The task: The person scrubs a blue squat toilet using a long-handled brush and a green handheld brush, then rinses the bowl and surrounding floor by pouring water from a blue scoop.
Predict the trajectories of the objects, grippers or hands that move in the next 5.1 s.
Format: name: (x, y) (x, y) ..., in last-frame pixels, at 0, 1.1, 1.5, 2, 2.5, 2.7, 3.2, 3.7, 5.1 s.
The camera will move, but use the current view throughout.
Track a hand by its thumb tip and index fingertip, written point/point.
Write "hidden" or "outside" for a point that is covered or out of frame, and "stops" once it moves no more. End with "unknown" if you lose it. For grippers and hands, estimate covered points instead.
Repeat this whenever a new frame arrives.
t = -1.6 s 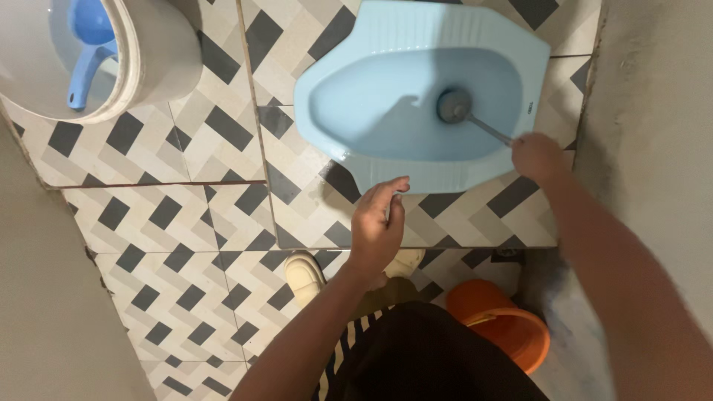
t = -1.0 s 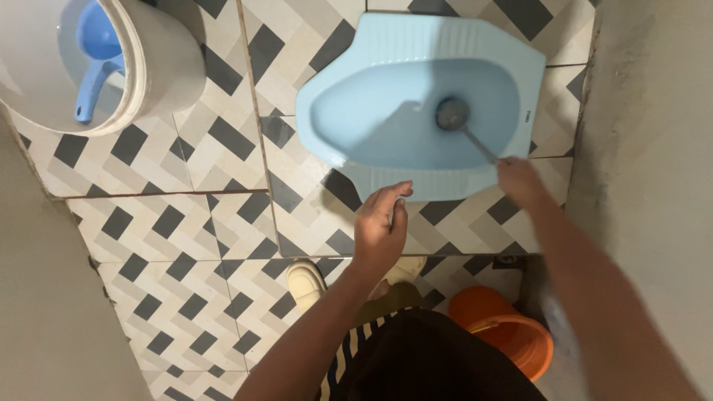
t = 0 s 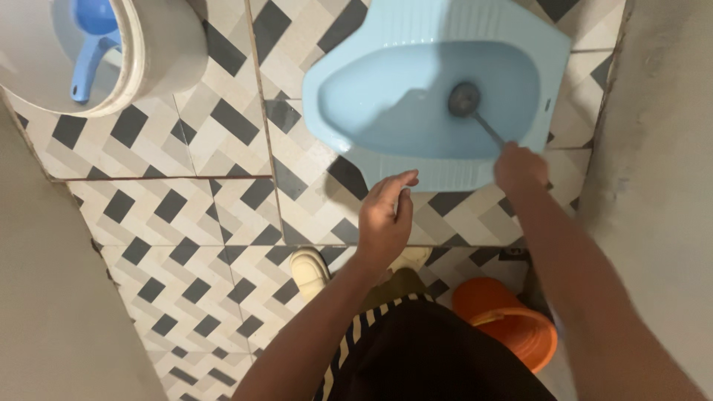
grey long-handled toilet brush with teal bristles: (483, 124) (389, 171) (483, 175) (505, 172) (422, 166) (513, 166) (441, 160) (389, 168) (354, 140)
left hand: (406, 191)/(415, 172) (388, 210)/(397, 188) (367, 225)/(373, 205) (356, 237)/(364, 217) (341, 240)/(351, 220) (337, 233)/(346, 214) (354, 224)/(362, 206) (367, 221)/(377, 199) (282, 183)/(298, 169)
right hand: (507, 158)/(514, 156) (427, 230)/(425, 206) (494, 222)/(497, 201) (508, 223)/(514, 208) (447, 218)/(447, 191) (518, 218)/(524, 202) (474, 210)/(473, 186) (415, 230)/(416, 197) (363, 198)/(368, 174)

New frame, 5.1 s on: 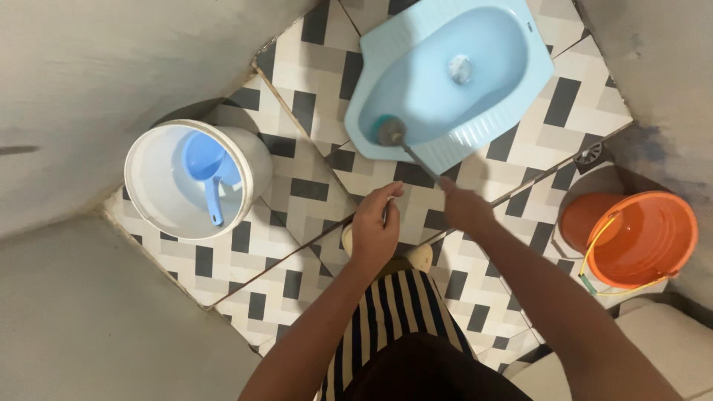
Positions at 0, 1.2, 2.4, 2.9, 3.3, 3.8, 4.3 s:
grey long-handled toilet brush with teal bristles: (416, 158) (386, 183) (373, 184) (431, 127) (442, 121) (387, 172) (381, 171)
left hand: (391, 201)/(398, 184) (362, 178)/(371, 161) (344, 166)/(357, 153) (339, 159)/(352, 146) (344, 157)/(355, 144) (340, 162)/(353, 148) (335, 174)/(346, 160)
right hand: (451, 197)/(442, 178) (411, 236)/(413, 211) (358, 235)/(368, 222) (413, 165)/(404, 161) (425, 144)/(411, 142) (359, 225)/(375, 213) (366, 221)/(371, 206)

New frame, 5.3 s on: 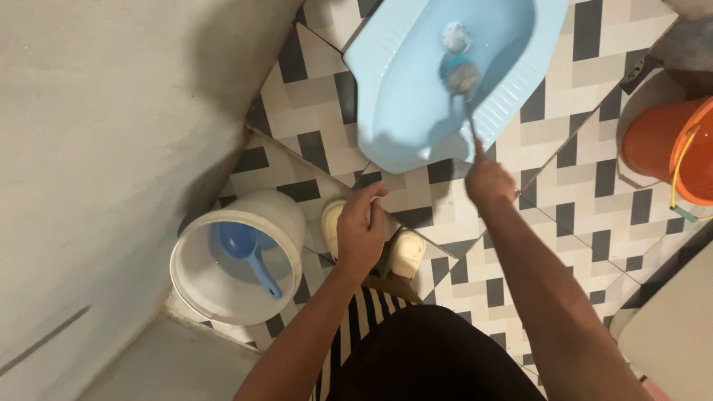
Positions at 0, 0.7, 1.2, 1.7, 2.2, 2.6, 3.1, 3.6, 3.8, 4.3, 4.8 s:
grey long-handled toilet brush with teal bristles: (470, 114) (440, 141) (486, 99) (481, 100) (460, 117) (414, 164) (421, 135) (487, 109) (434, 140) (481, 76) (523, 49)
left hand: (376, 202)/(381, 186) (384, 202)/(389, 185) (382, 195)/(387, 178) (386, 189)/(392, 170) (381, 184)/(387, 164) (377, 178)/(382, 157) (369, 184)/(374, 165) (385, 165)/(391, 142) (408, 161)/(410, 137) (445, 174)/(444, 150) (438, 176)/(438, 154)
right hand: (477, 175)/(480, 143) (474, 203)/(465, 167) (504, 157)/(502, 124) (494, 161)/(496, 128) (483, 180)/(480, 144) (435, 220)/(434, 192) (421, 184)/(427, 166) (503, 164)/(504, 126) (472, 189)/(464, 155) (513, 130)/(507, 94) (551, 93)/(543, 71)

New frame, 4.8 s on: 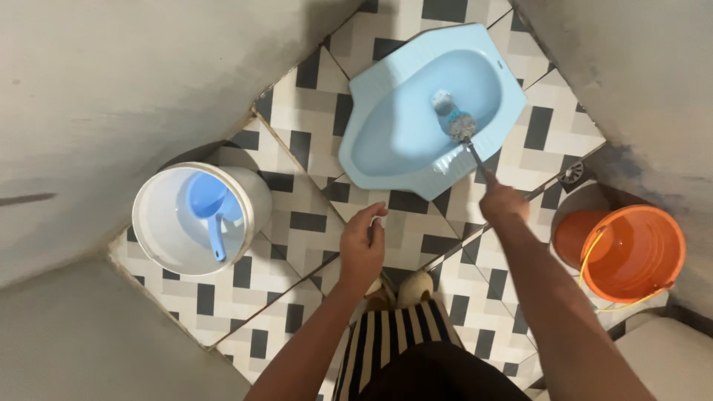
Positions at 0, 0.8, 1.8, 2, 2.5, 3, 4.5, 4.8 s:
grey long-handled toilet brush with teal bristles: (475, 154) (464, 147) (500, 115) (498, 96) (435, 155) (413, 173) (474, 111) (461, 87)
left hand: (378, 220)/(383, 203) (430, 188)/(431, 170) (454, 187)/(453, 171) (447, 191)/(444, 175) (421, 208)/(417, 191) (415, 210)/(412, 194) (433, 153)/(427, 136) (430, 149)/(426, 134)
right hand: (488, 193)/(486, 175) (498, 173)/(487, 162) (533, 118)/(523, 117) (528, 110)/(526, 109) (474, 172)/(464, 161) (461, 188)/(448, 177) (507, 96)/(505, 98) (494, 75)/(486, 70)

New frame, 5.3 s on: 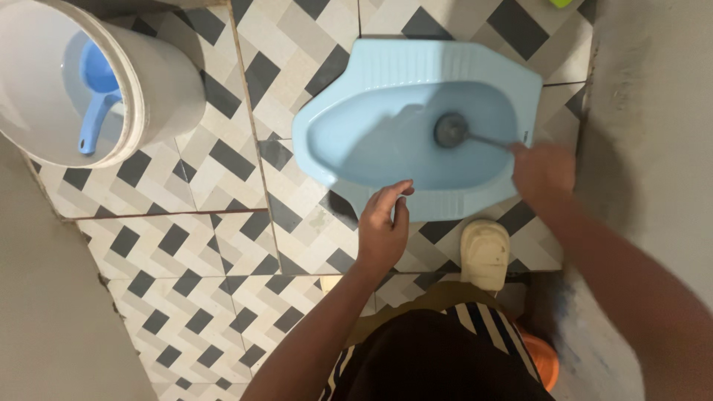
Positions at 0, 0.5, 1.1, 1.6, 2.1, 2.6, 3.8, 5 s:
grey long-handled toilet brush with teal bristles: (482, 139) (481, 151) (484, 143) (479, 154) (473, 152) (482, 130) (494, 132) (385, 188)
left hand: (401, 202)/(409, 183) (402, 203)/(409, 183) (400, 201)/(408, 183) (401, 199)/(409, 182) (405, 196)/(413, 177) (403, 198)/(411, 179) (400, 201)/(408, 182) (340, 248)/(346, 230)
right hand: (525, 168)/(517, 154) (526, 169)/(526, 168) (523, 152)/(529, 155) (521, 171)/(521, 178) (511, 181)/(502, 182) (525, 145)/(523, 142) (547, 162)/(535, 140) (408, 244)/(407, 218)

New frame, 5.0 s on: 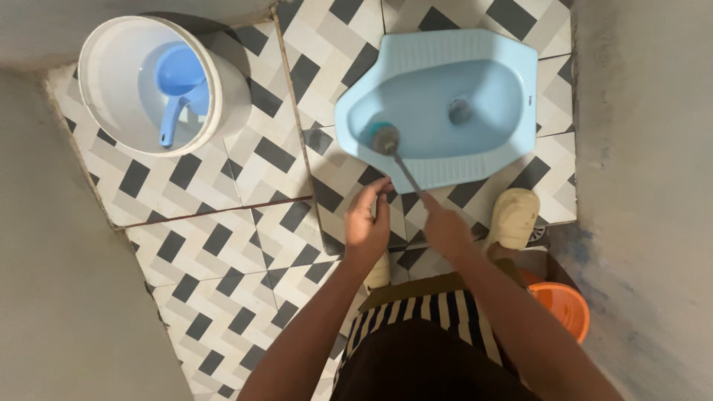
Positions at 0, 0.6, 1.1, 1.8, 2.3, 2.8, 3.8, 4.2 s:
grey long-handled toilet brush with teal bristles: (403, 169) (391, 172) (478, 170) (458, 172) (429, 206) (434, 219) (545, 359) (562, 396)
left hand: (383, 196)/(387, 179) (372, 206)/(378, 187) (390, 210)/(395, 189) (389, 221)/(392, 197) (354, 253)/(359, 234) (281, 243)/(290, 221) (308, 397)/(327, 378) outside
right hand: (431, 216)/(426, 194) (422, 219)/(417, 197) (480, 210)/(477, 188) (467, 214)/(470, 187) (446, 244)/(444, 230) (442, 264)/(451, 240) outside/(553, 392) outside

